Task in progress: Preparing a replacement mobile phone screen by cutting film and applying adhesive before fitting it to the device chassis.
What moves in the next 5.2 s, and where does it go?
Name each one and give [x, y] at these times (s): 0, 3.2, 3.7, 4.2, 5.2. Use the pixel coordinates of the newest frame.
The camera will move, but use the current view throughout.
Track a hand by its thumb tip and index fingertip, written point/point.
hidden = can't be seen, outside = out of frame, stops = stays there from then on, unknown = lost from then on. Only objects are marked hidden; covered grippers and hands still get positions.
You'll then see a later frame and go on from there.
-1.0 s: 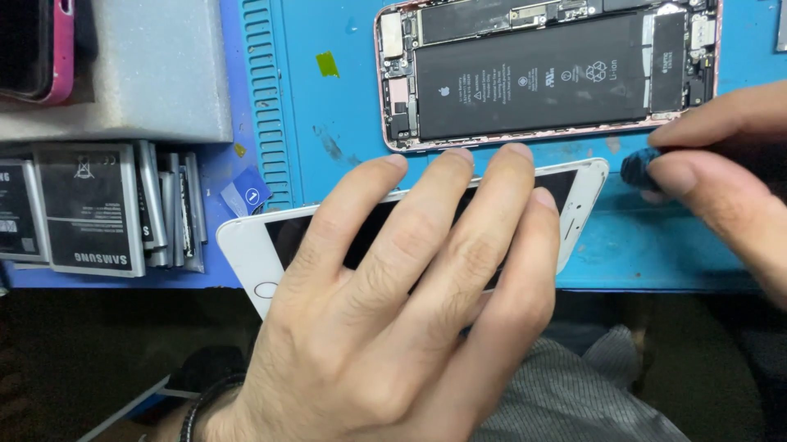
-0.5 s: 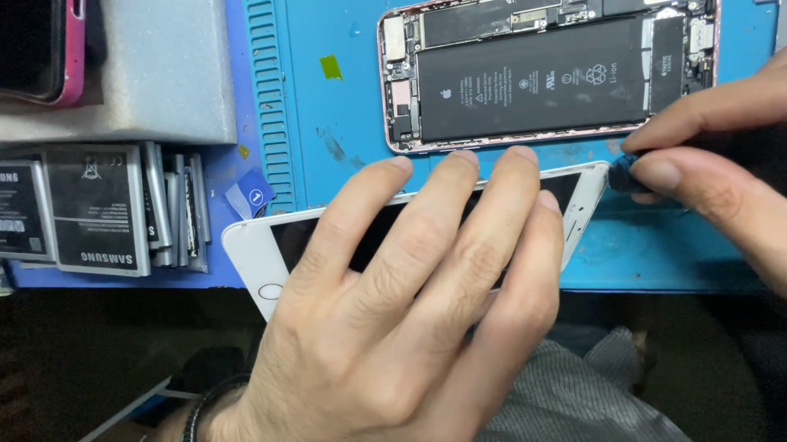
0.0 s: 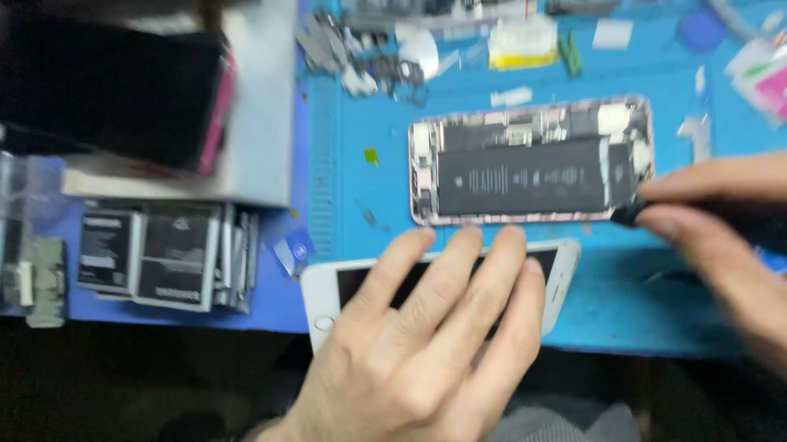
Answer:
white phone screen assembly: [440, 301] [433, 266] stops
dark screwdriver with adhesive wad on tip: [689, 211] hidden hidden [625, 208] [644, 206]
left hand: [556, 292]/[532, 282] [531, 261]/[519, 249] [531, 263]/[519, 251] [526, 261]/[515, 249] [523, 260]/[512, 252]

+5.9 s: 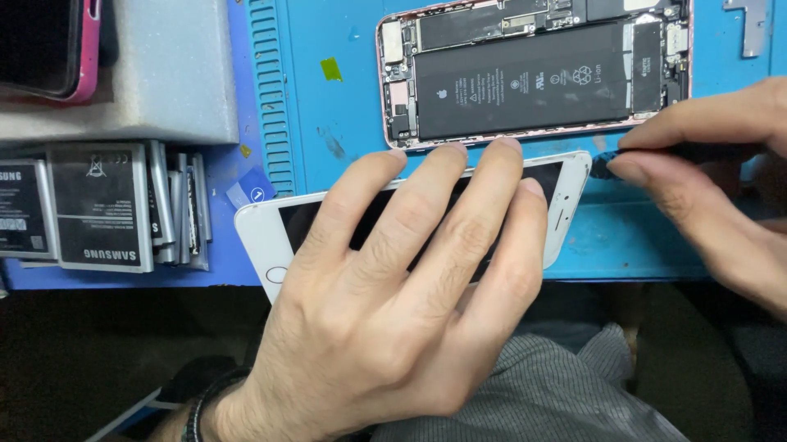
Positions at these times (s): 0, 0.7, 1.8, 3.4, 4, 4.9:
white phone screen assembly: [411, 235] [406, 236] [359, 196] [361, 228] hidden [522, 130]
dark screwdriver with adhesive wad on tip: [682, 155] [736, 221] [630, 270] outside hidden hidden
left hand: [533, 233]/[523, 204] [520, 236]/[523, 201] [515, 237]/[95, 72] unknown
right hand: [632, 164]/[627, 148] [716, 220]/[695, 187] [538, 238]/[567, 207] outside [481, 387]/[521, 264] outside/[478, 175]

